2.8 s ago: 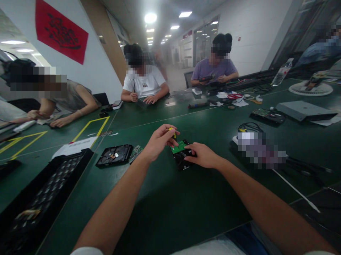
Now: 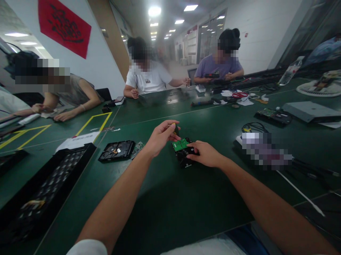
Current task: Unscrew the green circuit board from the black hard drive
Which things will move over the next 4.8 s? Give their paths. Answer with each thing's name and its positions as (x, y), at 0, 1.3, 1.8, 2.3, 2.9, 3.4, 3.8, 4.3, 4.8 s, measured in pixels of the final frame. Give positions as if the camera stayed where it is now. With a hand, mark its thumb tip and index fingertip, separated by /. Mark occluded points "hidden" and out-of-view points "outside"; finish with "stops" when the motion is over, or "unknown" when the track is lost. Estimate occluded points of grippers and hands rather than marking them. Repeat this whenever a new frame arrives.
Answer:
left hand: (177, 124)/(179, 123) (176, 125)/(180, 124) (180, 127)/(181, 127) (176, 124)/(180, 125) (179, 128)/(180, 125) (177, 128)/(179, 120) (175, 128)/(177, 117) (175, 128)/(179, 117) (176, 132)/(178, 122)

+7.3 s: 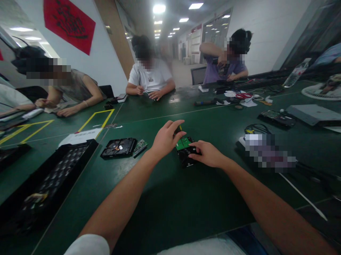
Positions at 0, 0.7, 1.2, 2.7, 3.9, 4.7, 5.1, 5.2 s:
left hand: (184, 131)/(185, 120) (182, 132)/(187, 117) (181, 132)/(185, 119) (181, 125)/(185, 121) (185, 130)/(185, 126) (185, 128)/(183, 130) (186, 128)/(183, 127) (183, 124)/(184, 126)

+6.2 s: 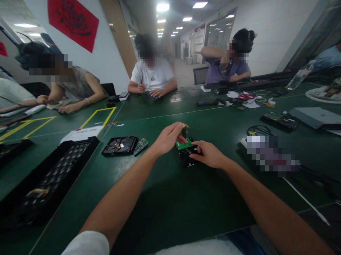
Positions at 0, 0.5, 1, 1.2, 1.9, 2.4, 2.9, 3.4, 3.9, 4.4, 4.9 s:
left hand: (184, 123)/(189, 128) (188, 127)/(186, 130) (184, 124)/(185, 130) (186, 125)/(183, 129) (183, 123)/(186, 129) (186, 125)/(183, 132) (187, 124)/(188, 130) (186, 125)/(185, 132) (190, 126)/(190, 132) (182, 122)/(187, 129) (189, 127)/(182, 133)

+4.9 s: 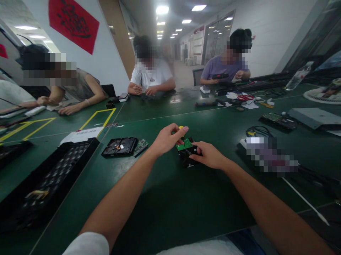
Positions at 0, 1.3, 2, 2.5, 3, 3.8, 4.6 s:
left hand: (188, 127)/(182, 134) (184, 124)/(184, 130) (179, 123)/(185, 129) (184, 124)/(186, 129) (180, 123)/(185, 129) (180, 122)/(185, 129) (184, 125)/(185, 131)

